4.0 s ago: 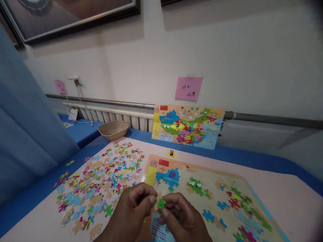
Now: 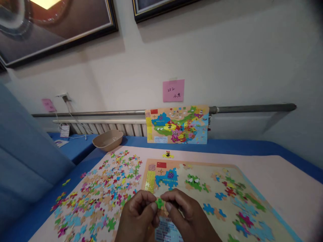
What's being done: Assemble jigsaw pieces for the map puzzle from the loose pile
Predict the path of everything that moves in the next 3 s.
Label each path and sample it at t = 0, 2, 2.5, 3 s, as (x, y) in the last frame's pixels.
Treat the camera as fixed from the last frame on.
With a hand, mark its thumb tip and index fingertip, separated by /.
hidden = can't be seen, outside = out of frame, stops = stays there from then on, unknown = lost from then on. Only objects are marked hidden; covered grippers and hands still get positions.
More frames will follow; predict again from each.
green and tan jigsaw piece: (160, 203) (165, 207) (167, 209) (167, 209)
right hand: (166, 202)/(160, 206) (170, 196)/(167, 200) stops

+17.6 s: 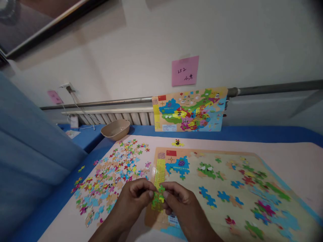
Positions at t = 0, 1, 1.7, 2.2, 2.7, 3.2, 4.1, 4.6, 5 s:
left hand: (155, 193)/(156, 195) (153, 194)/(155, 195) (154, 195)/(156, 194) (151, 193)/(152, 191) (152, 194)/(155, 193) (154, 197)/(155, 194) (155, 198)/(156, 196) (157, 199)/(156, 196) (155, 202)/(156, 198)

